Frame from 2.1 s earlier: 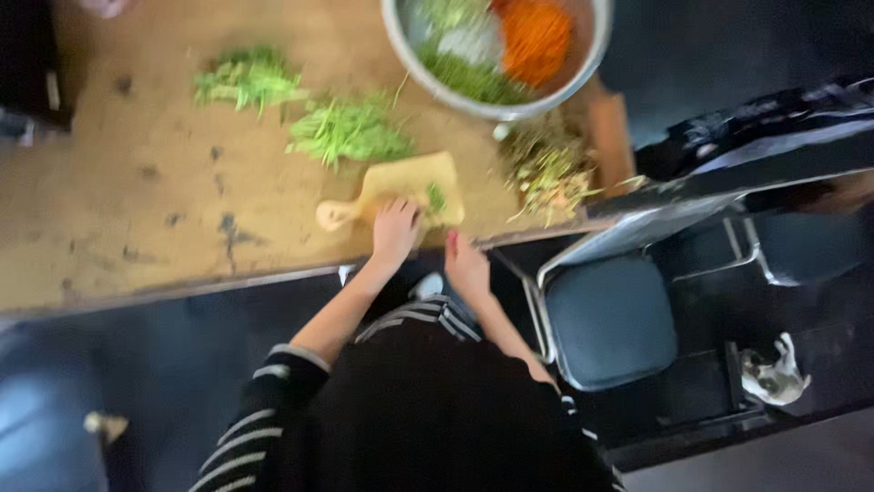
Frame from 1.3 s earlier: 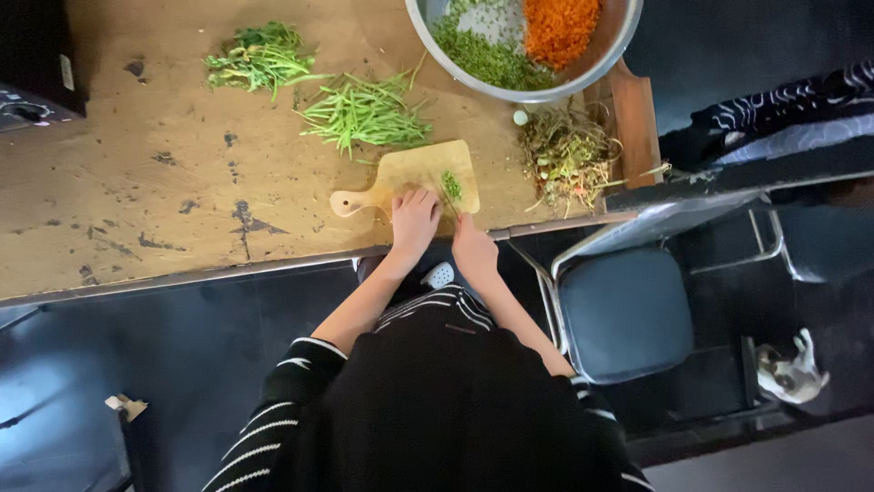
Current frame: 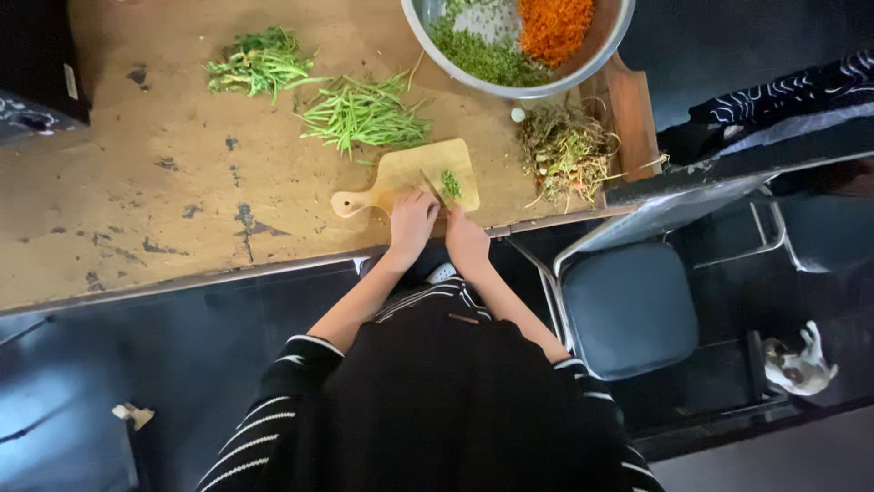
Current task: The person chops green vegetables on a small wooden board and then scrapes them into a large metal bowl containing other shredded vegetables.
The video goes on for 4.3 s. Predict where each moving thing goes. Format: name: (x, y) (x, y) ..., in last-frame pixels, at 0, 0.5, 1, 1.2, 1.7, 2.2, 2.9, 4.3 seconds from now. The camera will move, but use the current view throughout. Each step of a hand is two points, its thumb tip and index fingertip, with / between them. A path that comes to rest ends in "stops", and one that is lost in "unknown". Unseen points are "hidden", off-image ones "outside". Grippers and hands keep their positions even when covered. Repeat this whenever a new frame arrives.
small knife with pink handle: (438, 195) (444, 210) (444, 212) (439, 203) (437, 204) (443, 213) stops
right hand: (449, 216)/(457, 217) (451, 226)/(458, 226) (454, 228)/(459, 227) (450, 225)/(456, 222) (452, 223)/(455, 218) (450, 232)/(456, 234) stops

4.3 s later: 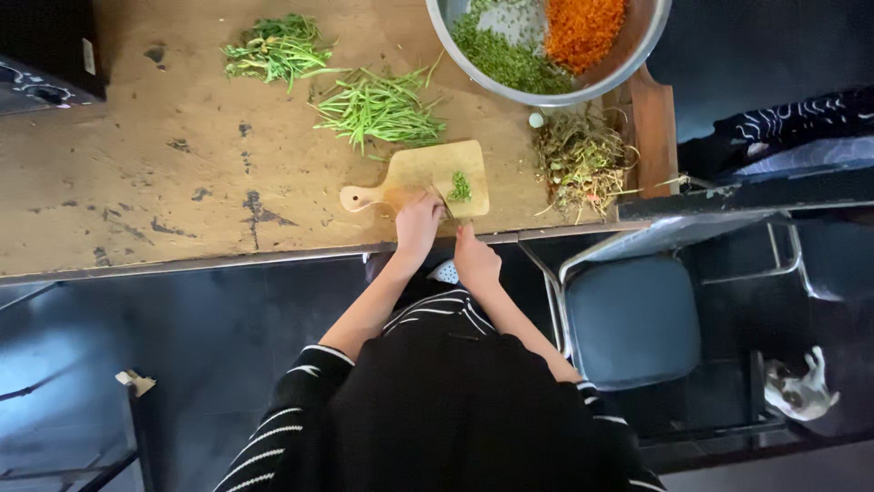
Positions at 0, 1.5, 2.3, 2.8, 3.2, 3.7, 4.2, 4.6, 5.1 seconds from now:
small knife with pink handle: (449, 212) (463, 207) (478, 208) (467, 222) (460, 234) (470, 234) (473, 234) (466, 228) (462, 222)
left hand: (442, 208)/(438, 206) (434, 210)/(434, 206) (373, 146)/(363, 143) (425, 219)/(425, 207) (436, 226)/(441, 220) (408, 202)/(405, 197) (433, 213)/(433, 205) (449, 219)/(446, 216) (451, 218)/(448, 218)
right hand: (458, 234)/(467, 235) (466, 229)/(471, 229) (479, 226)/(479, 226) (473, 242)/(475, 242) (464, 252)/(470, 253) (474, 256)/(476, 251) (477, 255)/(479, 253) (473, 246)/(478, 245) (470, 246)/(475, 243)

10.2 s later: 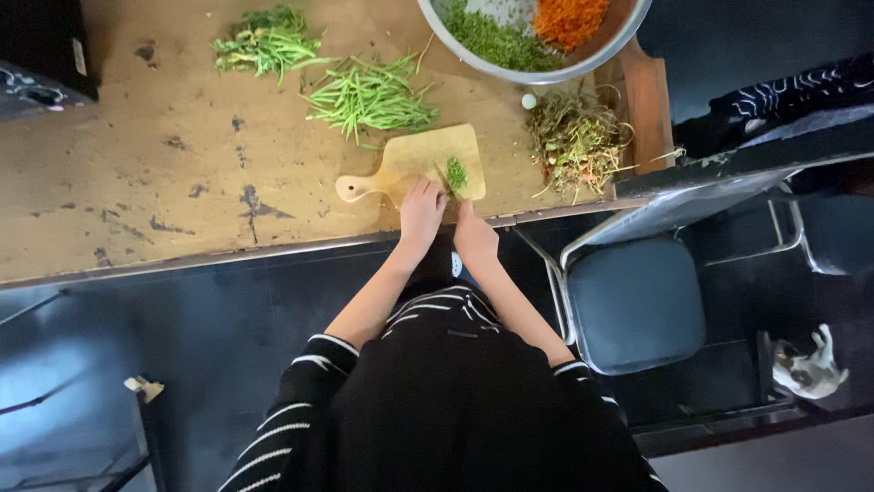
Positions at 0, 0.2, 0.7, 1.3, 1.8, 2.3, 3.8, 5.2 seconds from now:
small knife with pink handle: (452, 191) (456, 202) (453, 200) (448, 192) (465, 198) (456, 201) (479, 209) (482, 198)
small bunch of green stems: hidden hidden hidden hidden hidden hidden (381, 120) (468, 200)
left hand: (442, 197)/(440, 195) (443, 192)/(441, 190) (441, 192)/(438, 191) (438, 191)/(431, 183) (417, 184)/(403, 158) (399, 197)/(396, 184) (403, 134)/(401, 126) (472, 204)/(475, 194)
right hand: (464, 216)/(470, 207) (461, 224)/(466, 218) (463, 224)/(467, 216) (463, 211)/(465, 201) (475, 213)/(481, 211) (470, 219)/(475, 218) (482, 221)/(486, 221) (487, 211)/(487, 204)

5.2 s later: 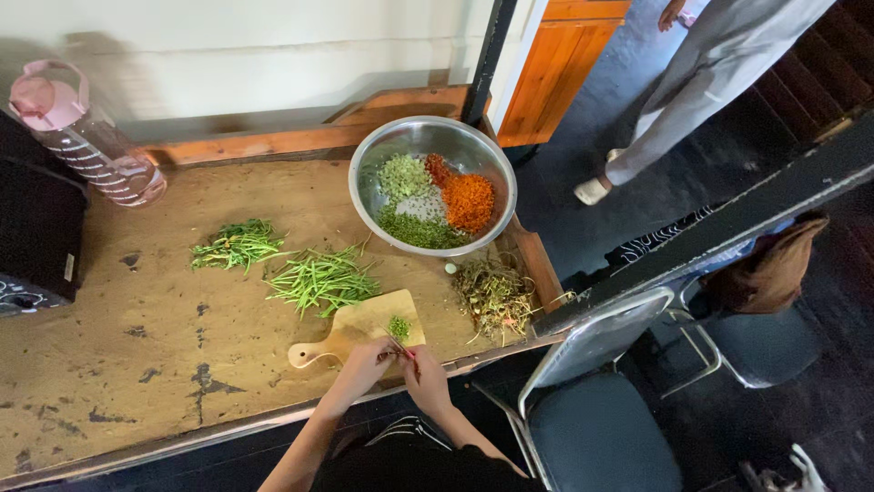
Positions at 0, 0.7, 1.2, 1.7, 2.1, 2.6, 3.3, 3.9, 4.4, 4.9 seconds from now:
small knife with pink handle: (402, 348) (373, 361) (390, 347) (387, 357) (386, 362) (379, 357) (377, 349) (368, 334) (373, 344) (375, 349)
small bunch of green stems: (392, 353) (373, 367) (374, 351) (379, 351) (378, 352) hidden hidden (374, 343) (376, 345) (376, 352)
left hand: (396, 356)/(397, 346) (377, 364)/(383, 363) (371, 353)/(375, 348) (377, 353)/(376, 350) (374, 353)/(372, 348) (371, 357)/(369, 353) (373, 357)/(371, 356) (372, 349)/(368, 349) (372, 350)/(368, 350) (372, 356)/(368, 356)
right hand: (408, 360)/(407, 353) (383, 364)/(385, 355) (389, 360)/(393, 360) (395, 386)/(397, 359) (400, 397)/(392, 363) (396, 387)/(383, 353) (398, 383)/(384, 349) (393, 373)/(377, 340) (397, 383)/(382, 346) (398, 389)/(384, 353)

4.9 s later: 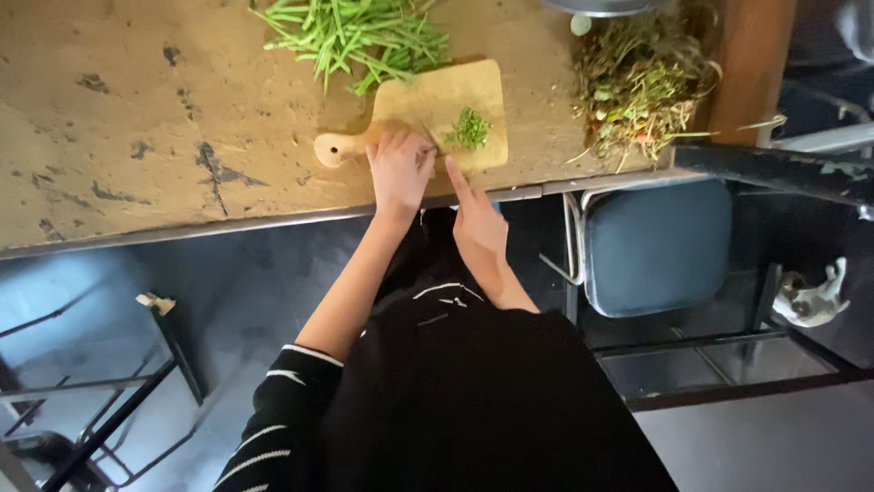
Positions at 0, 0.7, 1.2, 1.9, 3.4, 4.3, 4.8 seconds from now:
small knife with pink handle: (438, 146) (445, 154) (445, 140) (412, 140) (478, 163) (451, 167) (444, 147)
left hand: (432, 152)/(427, 152) (424, 152)/(428, 144) (383, 110)/(387, 100) outside (420, 158)/(418, 145) (434, 151)/(429, 146) (429, 147)/(423, 146)
right hand: (464, 205)/(453, 159) (458, 200)/(455, 155) (452, 181)/(453, 146) (418, 176)/(421, 138) (485, 183)/(478, 163) (456, 181)/(467, 181) (446, 166)/(458, 164)

